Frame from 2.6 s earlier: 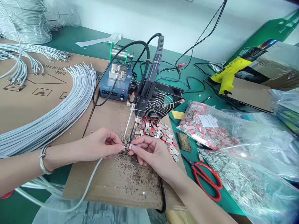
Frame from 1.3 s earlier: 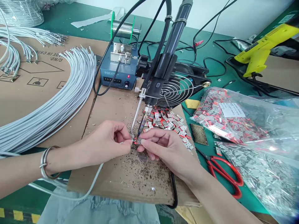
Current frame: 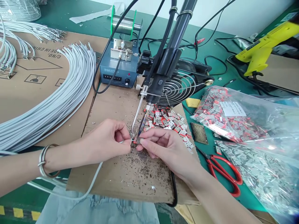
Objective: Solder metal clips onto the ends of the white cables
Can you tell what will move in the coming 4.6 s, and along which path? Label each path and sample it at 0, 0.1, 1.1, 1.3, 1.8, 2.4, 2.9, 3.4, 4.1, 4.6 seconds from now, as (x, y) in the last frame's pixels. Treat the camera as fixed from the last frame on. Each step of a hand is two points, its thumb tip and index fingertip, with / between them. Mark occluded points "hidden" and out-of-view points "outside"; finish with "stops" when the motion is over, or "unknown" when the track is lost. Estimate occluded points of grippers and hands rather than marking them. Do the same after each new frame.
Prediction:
white cable: (91, 187) (90, 187) (90, 187) (91, 187) (90, 187) (90, 188) (91, 187) (90, 190) (91, 196) (92, 196)
red and silver metal connector: (138, 141) (138, 142) (139, 142) (139, 142) (138, 142) (139, 142) (139, 142) (138, 145) (138, 157) (138, 159)
left hand: (130, 143)/(126, 146) (130, 143)/(126, 147) (133, 145)/(128, 146) (133, 146)/(128, 146) (132, 144)/(127, 146) (133, 144)/(127, 146) (134, 145)/(127, 145) (132, 149)/(127, 150) (134, 156)/(127, 160) (132, 157)/(127, 161)
right hand: (138, 141)/(138, 140) (138, 141)/(138, 140) (140, 142)/(139, 140) (141, 142)/(140, 141) (140, 142)/(140, 140) (140, 143)/(139, 141) (140, 142)/(139, 140) (138, 145)/(139, 144) (141, 155)/(133, 154) (143, 156)/(133, 159)

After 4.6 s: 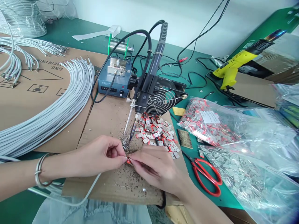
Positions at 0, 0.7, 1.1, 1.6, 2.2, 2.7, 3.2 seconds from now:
red and silver metal connector: (129, 161) (130, 153) (129, 154) (129, 157) (130, 152) (130, 147) (131, 147)
left hand: (125, 159)/(121, 163) (125, 152)/(121, 158) (124, 154)/(121, 159) (123, 156)/(121, 161) (121, 153)/(120, 158) (120, 149)/(118, 152) (122, 150)/(119, 153)
right hand: (134, 159)/(125, 162) (129, 155)/(130, 153) (131, 154)/(125, 154) (132, 155)/(127, 157) (128, 154)/(128, 150) (128, 149)/(131, 147) (131, 148)/(132, 147)

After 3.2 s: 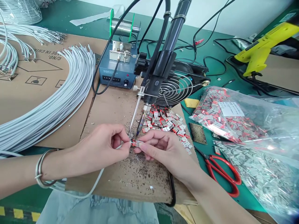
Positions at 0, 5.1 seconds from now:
left hand: (127, 146)/(124, 150) outside

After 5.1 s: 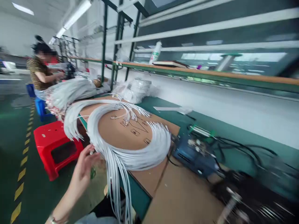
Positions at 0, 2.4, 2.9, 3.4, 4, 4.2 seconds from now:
white cable: hidden (127, 150) (134, 147) hidden outside outside
left hand: (90, 157)/(90, 145) (138, 153)/(134, 154) (153, 129)/(155, 139) unknown

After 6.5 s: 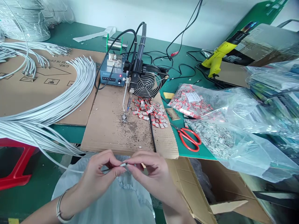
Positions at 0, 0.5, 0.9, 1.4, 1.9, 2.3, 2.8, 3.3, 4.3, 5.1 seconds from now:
white cable: (68, 169) (55, 171) (50, 177) (50, 175) (61, 172) (60, 175) (61, 179) (63, 176) (67, 167) (77, 156)
left hand: (123, 166)/(119, 173) (128, 166)/(117, 170) (123, 166)/(116, 174) (130, 173)/(113, 176) (120, 176)/(117, 186) (120, 176)/(118, 186) (121, 179)/(118, 187) (120, 178)/(117, 184) (120, 166)/(113, 171) (111, 125)/(105, 130)
right hand: (127, 163)/(121, 166) (123, 163)/(119, 164) (122, 166)/(120, 167) (119, 164)/(120, 172) (118, 177)/(119, 176) (119, 175)/(123, 180) (117, 185)/(125, 181) (136, 161)/(138, 163) (118, 163)/(118, 170) (147, 117)/(146, 120)

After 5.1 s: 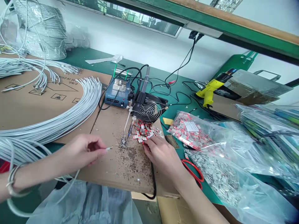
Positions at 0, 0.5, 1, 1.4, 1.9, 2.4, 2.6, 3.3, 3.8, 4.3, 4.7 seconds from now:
white cable: (70, 188) (90, 170) (95, 163) stops
red and silver metal connector: (145, 142) (132, 141) (130, 141) stops
left hand: (111, 152)/(104, 156) (125, 140)/(124, 144) (126, 141)/(125, 146) (127, 141)/(126, 145) (126, 141)/(126, 143) (127, 141)/(126, 143) (127, 141)/(126, 143) (126, 141)/(123, 144) stops
right hand: (147, 143)/(146, 146) (130, 142)/(128, 141) (129, 140)/(129, 141) (129, 139)/(130, 141) (130, 138)/(130, 140) stops

